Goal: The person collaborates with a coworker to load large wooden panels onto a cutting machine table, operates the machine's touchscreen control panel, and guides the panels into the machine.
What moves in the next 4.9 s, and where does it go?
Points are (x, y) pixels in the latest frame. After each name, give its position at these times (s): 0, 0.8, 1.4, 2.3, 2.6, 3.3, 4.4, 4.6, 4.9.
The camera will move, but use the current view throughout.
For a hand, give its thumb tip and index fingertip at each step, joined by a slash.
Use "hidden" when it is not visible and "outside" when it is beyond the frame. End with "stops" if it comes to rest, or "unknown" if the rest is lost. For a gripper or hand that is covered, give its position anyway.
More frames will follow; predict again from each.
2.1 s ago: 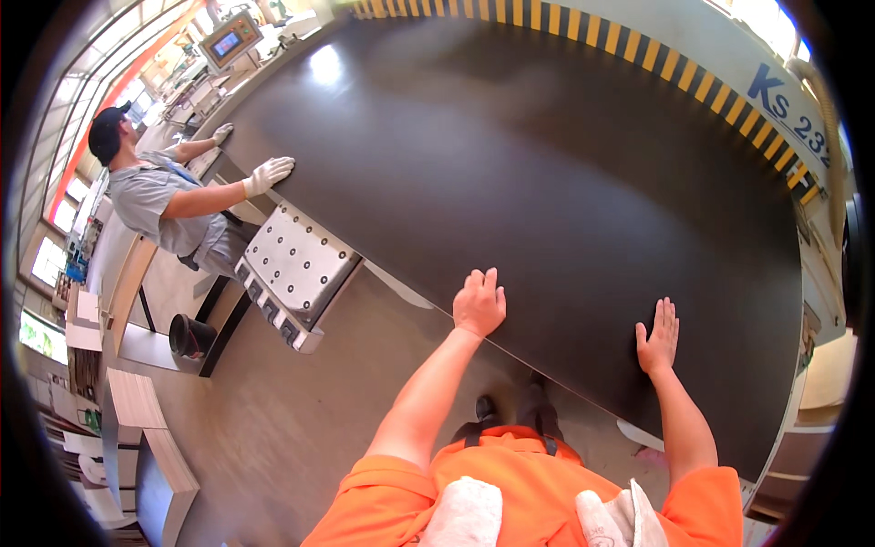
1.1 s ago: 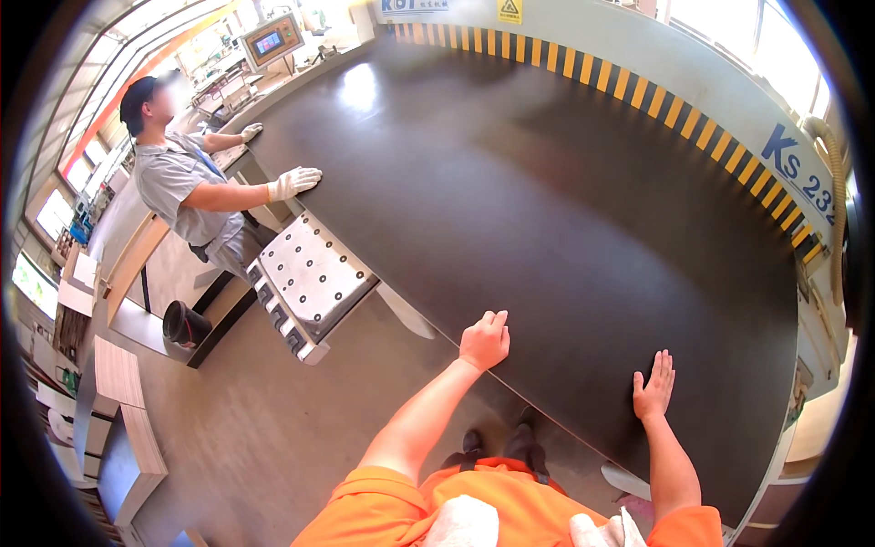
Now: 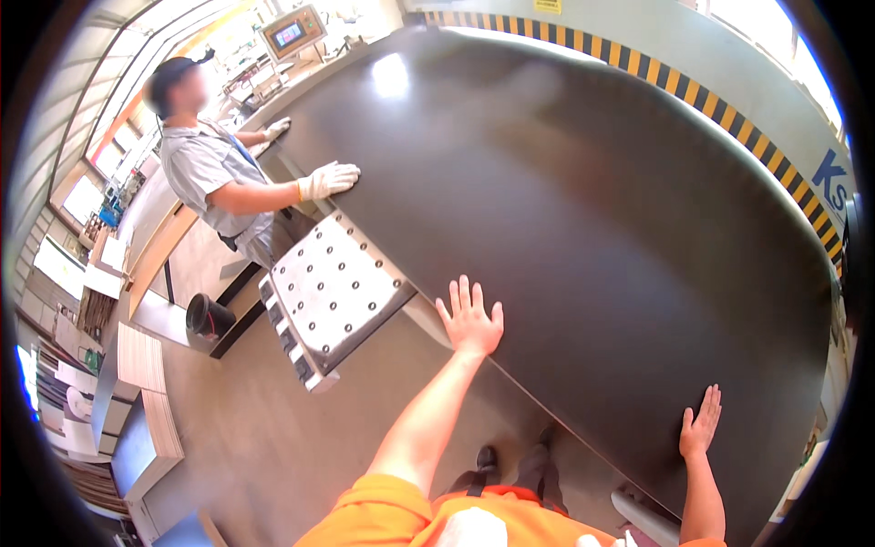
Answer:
large black wooden panel: (595, 232) (609, 220) (635, 189) (659, 156) (653, 162) (644, 143) (545, 84) (548, 86) (541, 99)
left hand: (495, 307)/(473, 286) (504, 284)/(481, 262) (560, 217)/(538, 200) (599, 171)/(578, 157) unknown
right hand: (692, 412)/(712, 387) (695, 394)/(714, 369) (725, 314)/(736, 295) (738, 255)/(745, 240) (739, 249)/(746, 236) (739, 245)/(745, 232) unknown

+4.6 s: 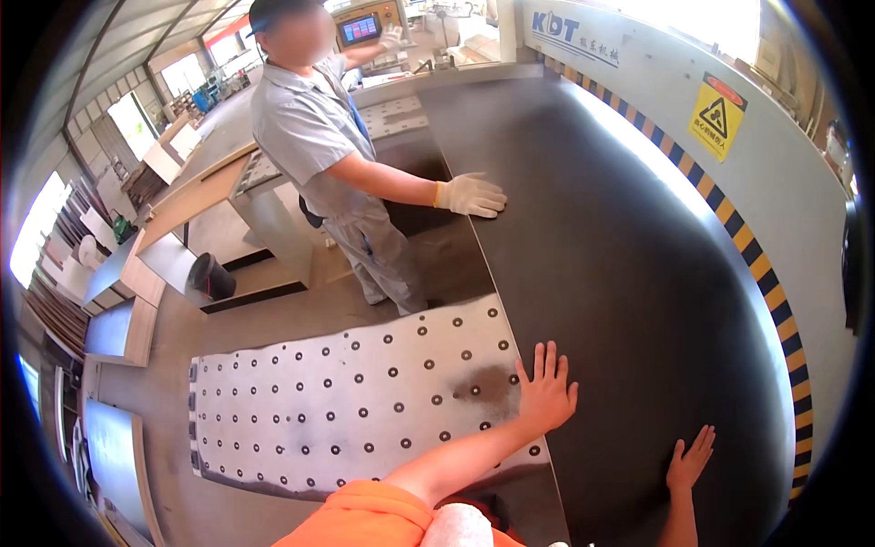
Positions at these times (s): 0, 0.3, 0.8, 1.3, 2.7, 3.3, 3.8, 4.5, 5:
large black wooden panel: (636, 294) (620, 289) (633, 303) (654, 319) (608, 327) (634, 327) (651, 333) (642, 319) (635, 312)
right hand: (683, 442)/(708, 425) (680, 445)/(704, 427) (680, 443)/(705, 425) (678, 435)/(705, 421) (608, 539)/(639, 525) (626, 465)/(655, 444) (625, 451)/(657, 429) (626, 453)/(658, 431) unknown

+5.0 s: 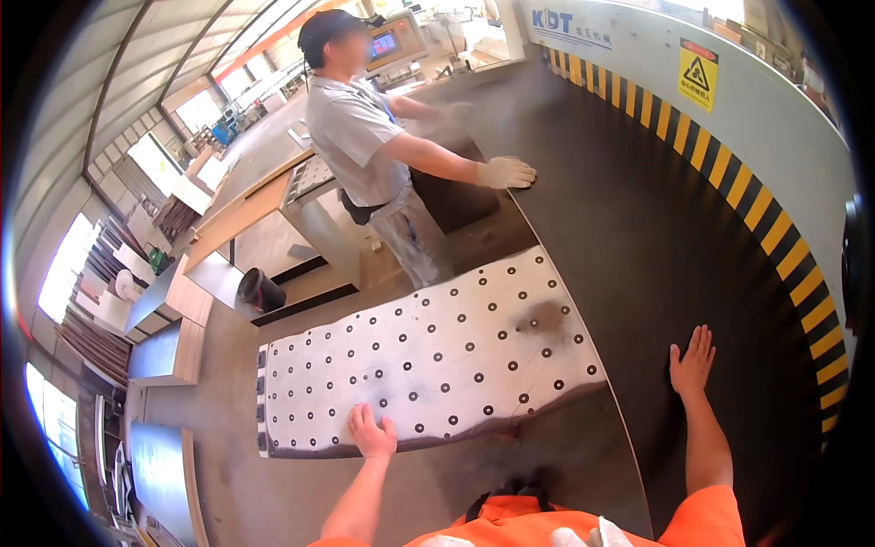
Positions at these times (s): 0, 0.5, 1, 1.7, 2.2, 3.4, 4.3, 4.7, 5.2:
large black wooden panel: (660, 245) (654, 241) (639, 235) (662, 241) hidden (643, 223) (651, 256) (659, 266) (669, 278)
left hand: (385, 419)/(369, 407) (388, 416)/(366, 403) (395, 415)/(369, 399) (389, 418)/(365, 402) (386, 417)/(363, 401) (391, 416)/(369, 403) (416, 431)/(408, 413) (393, 391)/(384, 373) (389, 393)/(381, 374)

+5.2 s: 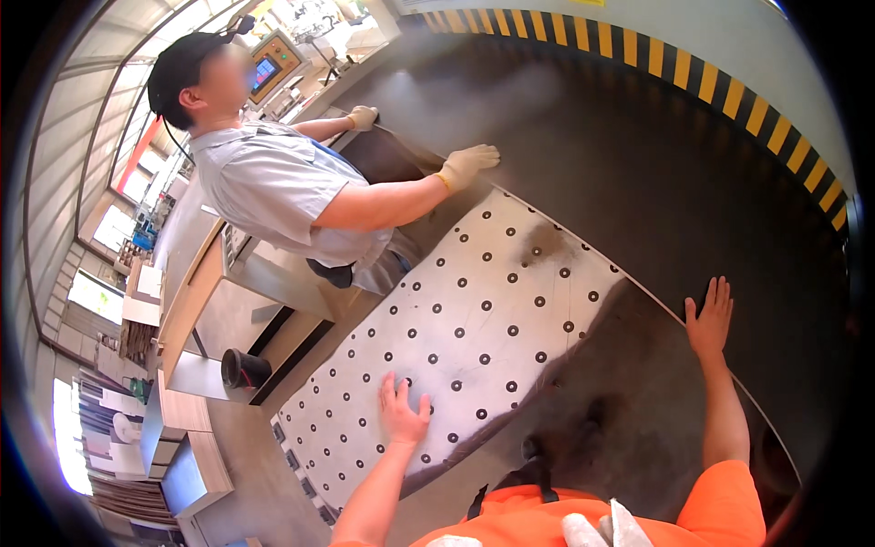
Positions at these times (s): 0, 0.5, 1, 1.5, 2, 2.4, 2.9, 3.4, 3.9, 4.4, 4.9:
large black wooden panel: (636, 157) (656, 158) (672, 145) (682, 135) (673, 120) (667, 105) (662, 95) (679, 98) (683, 99) (686, 100) (659, 92)
left hand: (426, 398)/(407, 384) (426, 399)/(406, 385) (431, 392)/(412, 375) (536, 259)/(522, 238) (527, 267)/(518, 248) (529, 269)/(518, 250) (553, 232)/(525, 213) stops
right hand: (694, 301)/(718, 279) (694, 297)/(717, 274) (715, 259)/(733, 239) (746, 240)/(756, 219) (737, 204)/(747, 184) (737, 175)/(746, 162) (741, 154)/(749, 144) (742, 142)/(750, 133) (744, 140)/(752, 133) (721, 134)/(716, 135) (723, 135)/(714, 131)

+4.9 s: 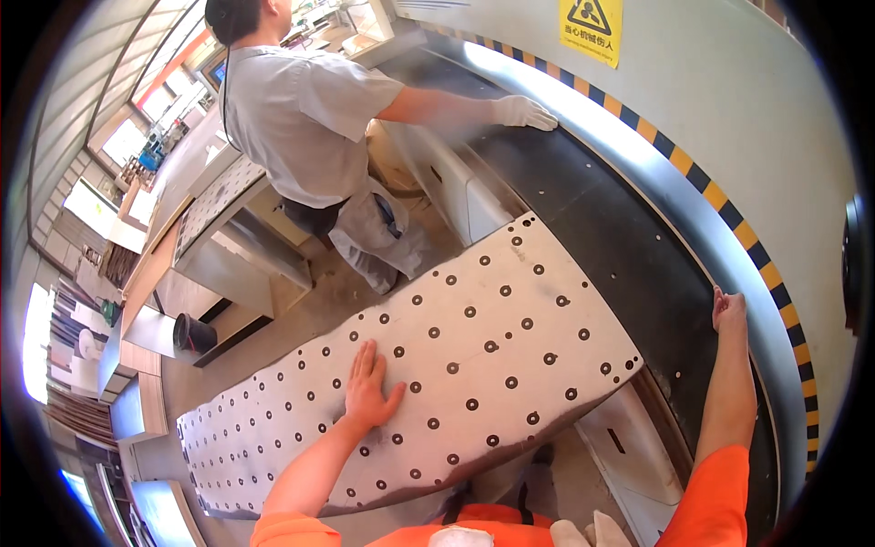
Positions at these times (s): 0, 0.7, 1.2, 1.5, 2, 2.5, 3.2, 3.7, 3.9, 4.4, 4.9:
large black wooden panel: (670, 205) (629, 142) (599, 131) (606, 140) (614, 160) (651, 184) hidden hidden hidden hidden hidden
right hand: (729, 297)/(719, 288) (736, 287)/(731, 288) (735, 281)/(721, 273) (735, 282)/(722, 274) (735, 282)/(724, 275) (735, 287)/(728, 281) (657, 305)/(652, 305) (406, 499)/(403, 466) (395, 530)/(389, 498) outside/(535, 544) outside

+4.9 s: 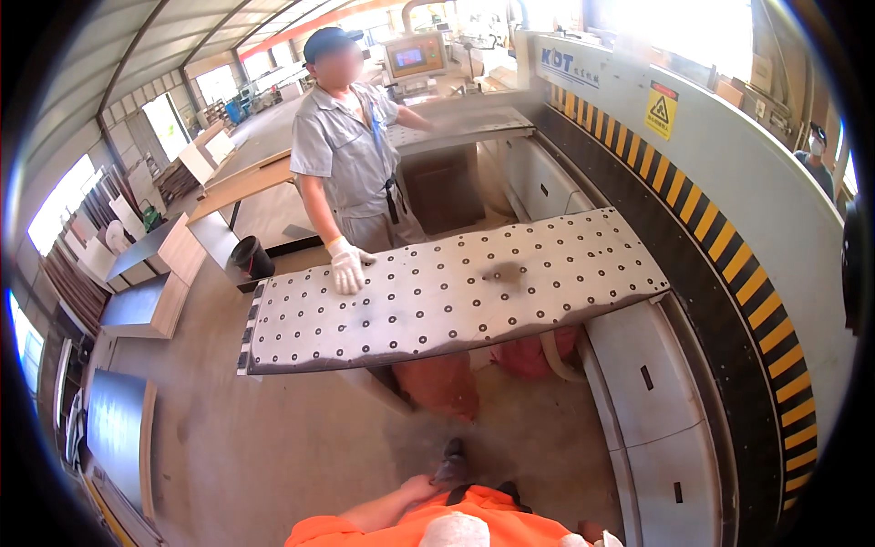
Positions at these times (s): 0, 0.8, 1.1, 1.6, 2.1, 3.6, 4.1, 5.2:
right hand: (572, 527)/(580, 526) (590, 518)/(594, 515) (584, 517)/(584, 515) (575, 519)/(578, 517) (576, 519)/(580, 516) (568, 511)/(569, 509) (566, 509)/(567, 506) (572, 514)/(573, 512)

